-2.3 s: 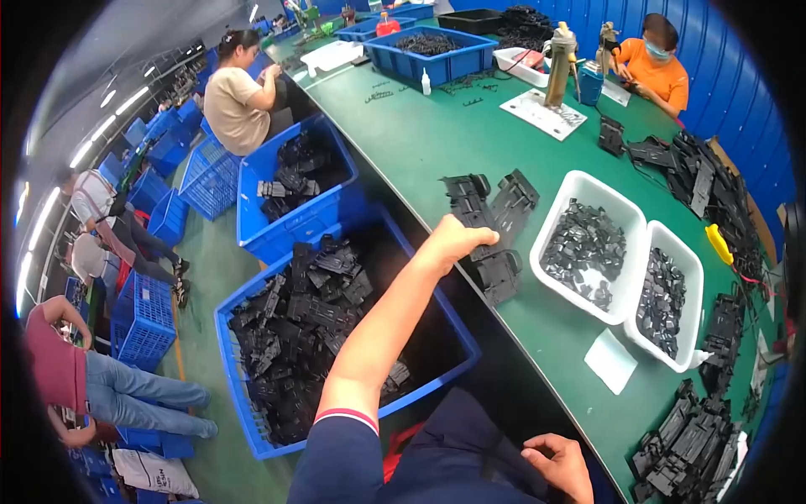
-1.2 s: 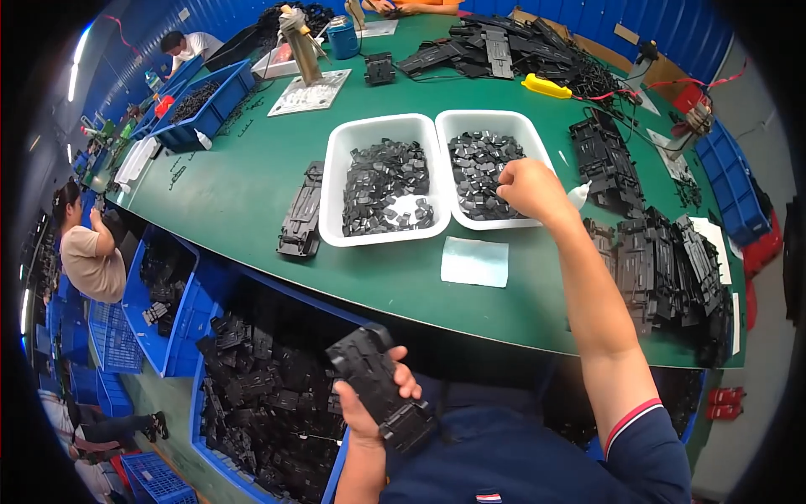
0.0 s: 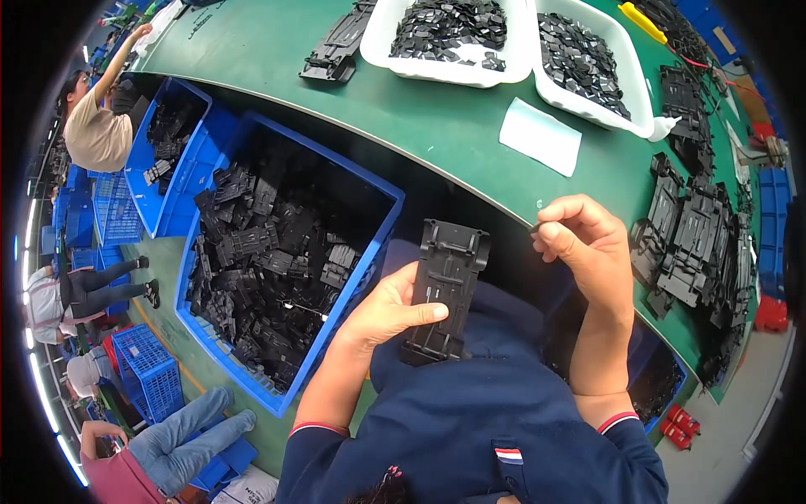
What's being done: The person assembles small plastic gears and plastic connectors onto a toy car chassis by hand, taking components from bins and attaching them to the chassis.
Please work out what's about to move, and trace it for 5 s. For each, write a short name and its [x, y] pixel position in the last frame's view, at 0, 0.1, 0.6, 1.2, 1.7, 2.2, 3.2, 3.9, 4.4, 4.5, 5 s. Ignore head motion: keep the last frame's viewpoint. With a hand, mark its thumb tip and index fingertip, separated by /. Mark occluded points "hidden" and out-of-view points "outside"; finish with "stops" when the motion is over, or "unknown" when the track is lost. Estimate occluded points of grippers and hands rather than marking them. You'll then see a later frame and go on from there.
black toy car chassis: [443, 290] [434, 286] [449, 208] [496, 179] [499, 180] [458, 166] hidden hidden [406, 185] [405, 190] [419, 201]
small black plastic connector: [534, 231] [540, 224] [563, 143] [543, 133] [549, 130] [581, 218] [553, 221] [545, 218] hidden hidden hidden
left hand: [450, 310]/[454, 271] [439, 302]/[441, 260] [456, 230]/[454, 188] [511, 179]/[507, 146] [509, 181]/[505, 146] [466, 163]/[464, 123] unknown
right hand: [548, 226]/[543, 216] [553, 224]/[548, 214] [571, 147]/[566, 138] [554, 134]/[546, 126] [560, 135]/[557, 122] [576, 230]/[587, 222] [556, 237]/[557, 225] [553, 237]/[552, 220] [594, 100]/[594, 87] [583, 83]/[582, 74] [578, 66]/[584, 67]

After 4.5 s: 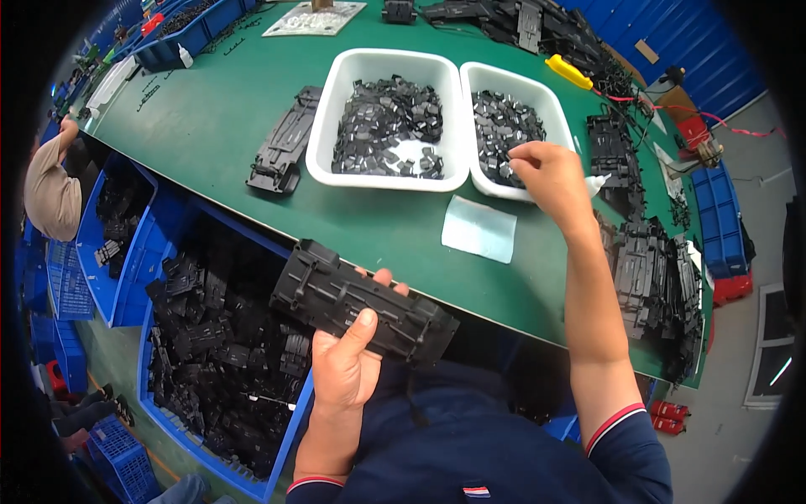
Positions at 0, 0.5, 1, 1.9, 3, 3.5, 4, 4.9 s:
black toy car chassis: [364, 306] [376, 310] [427, 284] [436, 271] [435, 271] [437, 271] [428, 276] [421, 279]
small black plastic connector: hidden [509, 140] [524, 254] [492, 226] [478, 220] [513, 245] [523, 325] [484, 346]
left hand: [373, 313]/[361, 272] [385, 315]/[384, 284] [436, 286]/[437, 259] [450, 271]/[447, 243] [456, 272]/[454, 245] [453, 269]/[451, 242] [442, 271]/[438, 240] [441, 273]/[434, 240]
right hand: [517, 165]/[516, 155] [513, 148]/[519, 148] [531, 257]/[526, 241] [506, 230]/[496, 219] [491, 222]/[486, 214] [526, 251]/[522, 246] [523, 324]/[526, 335] [494, 351]/[488, 354]

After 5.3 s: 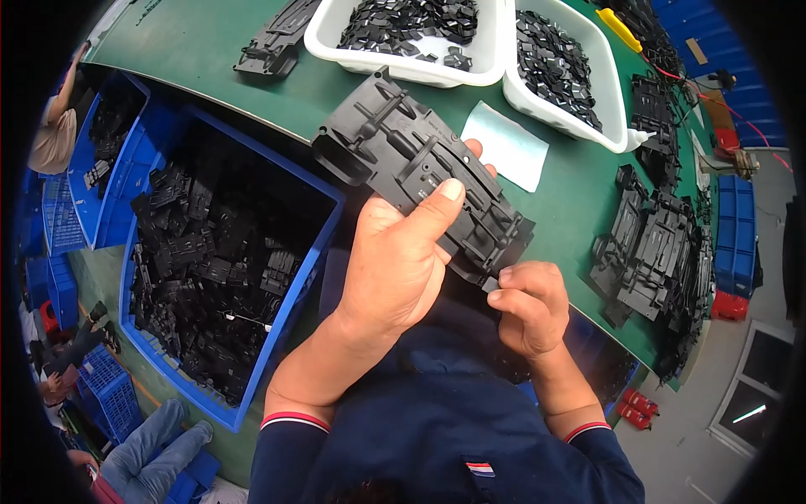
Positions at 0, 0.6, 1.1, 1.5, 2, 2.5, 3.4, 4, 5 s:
black toy car chassis: [427, 181] [425, 179] [426, 182] [423, 177] [402, 192] [389, 210] [414, 205] [455, 196] [454, 196]
small black plastic connector: hidden hidden hidden hidden hidden hidden [522, 77] [531, 147] [511, 138]
right hand: [499, 295]/[493, 293] [496, 292]/[492, 291] [494, 291]/[492, 290] [491, 289]/[485, 284] [547, 141]/[549, 123] [447, 66]/[444, 58] [530, 84]/[521, 63] [542, 150]/[537, 141] [525, 141]/[521, 130]

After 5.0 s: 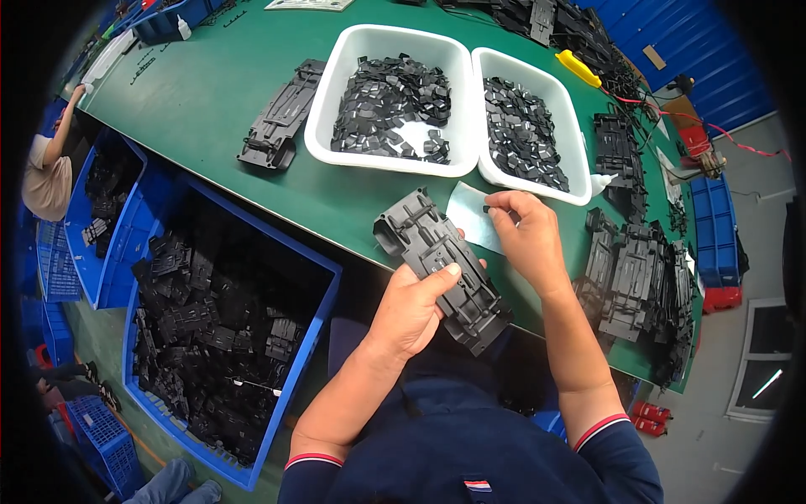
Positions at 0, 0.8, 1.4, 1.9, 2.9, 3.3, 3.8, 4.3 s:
black toy car chassis: [442, 271] [477, 303] [481, 309] [479, 308] [412, 293] [392, 290] [396, 293] [428, 295]
small black plastic connector: [486, 209] [520, 282] [517, 289] [518, 287] hidden hidden hidden hidden
left hand: [459, 265]/[460, 237] [497, 324]/[505, 310] [499, 328]/[505, 333] [497, 332]/[501, 328] [432, 302]/[433, 264] [411, 298]/[406, 259] [416, 302]/[411, 265] [449, 304]/[443, 267]
right hand: [498, 210]/[494, 200] [518, 295]/[526, 292] [518, 300]/[526, 297] [522, 299]/[525, 296] [484, 184]/[485, 171] [421, 147]/[416, 144] [423, 150]/[417, 147] [517, 148]/[511, 141]

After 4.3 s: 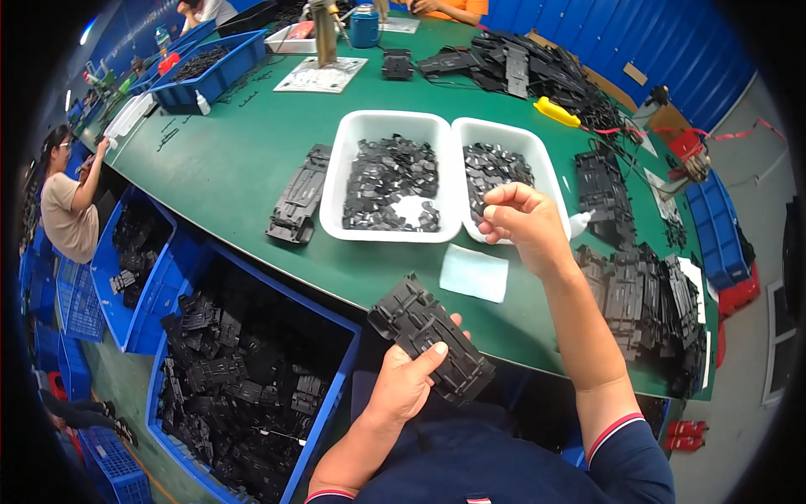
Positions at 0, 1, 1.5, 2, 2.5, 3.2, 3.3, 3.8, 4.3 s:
black toy car chassis: [431, 339] [453, 324] [454, 323] [456, 326] [452, 328] [455, 332] stops
small black plastic connector: [484, 208] [475, 267] [478, 264] [491, 283] [470, 324] [450, 364] stops
left hand: [448, 345]/[443, 315] [463, 320]/[466, 297] [464, 318]/[466, 296] [470, 325]/[479, 306] [470, 338]/[481, 322] [474, 361]/[477, 329] stops
right hand: [491, 209]/[487, 203] [488, 271]/[482, 264] [491, 270]/[484, 266] [501, 287]/[498, 272] [476, 334]/[473, 322] [457, 375]/[457, 363] stops

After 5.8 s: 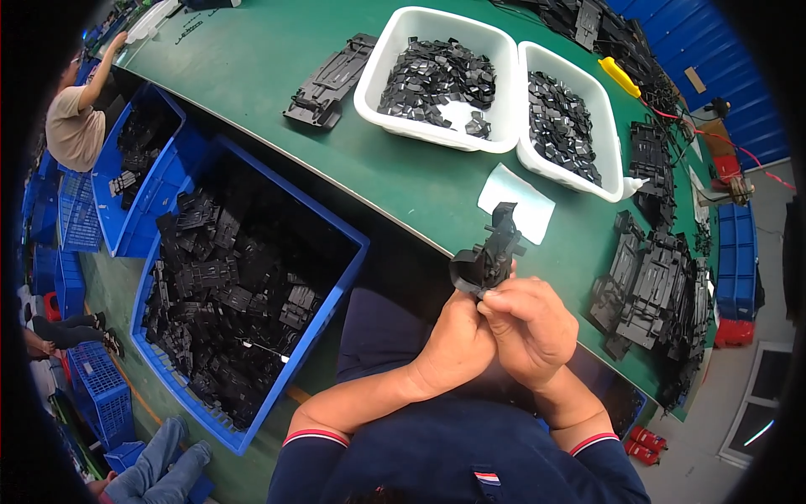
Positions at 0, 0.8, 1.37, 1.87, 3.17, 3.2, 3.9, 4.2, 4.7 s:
black toy car chassis: [491, 265] [484, 274] [479, 282] [554, 282] [694, 309] [694, 307] [691, 310] [702, 309] [698, 326]
right hand: [483, 306]/[496, 296] [497, 310]/[505, 303] [521, 317]/[550, 287] [522, 348]/[597, 286] [686, 323]/[713, 308] [686, 321]/[714, 306] [688, 310]/[708, 295] [697, 312]/[716, 305] [690, 321]/[709, 325]

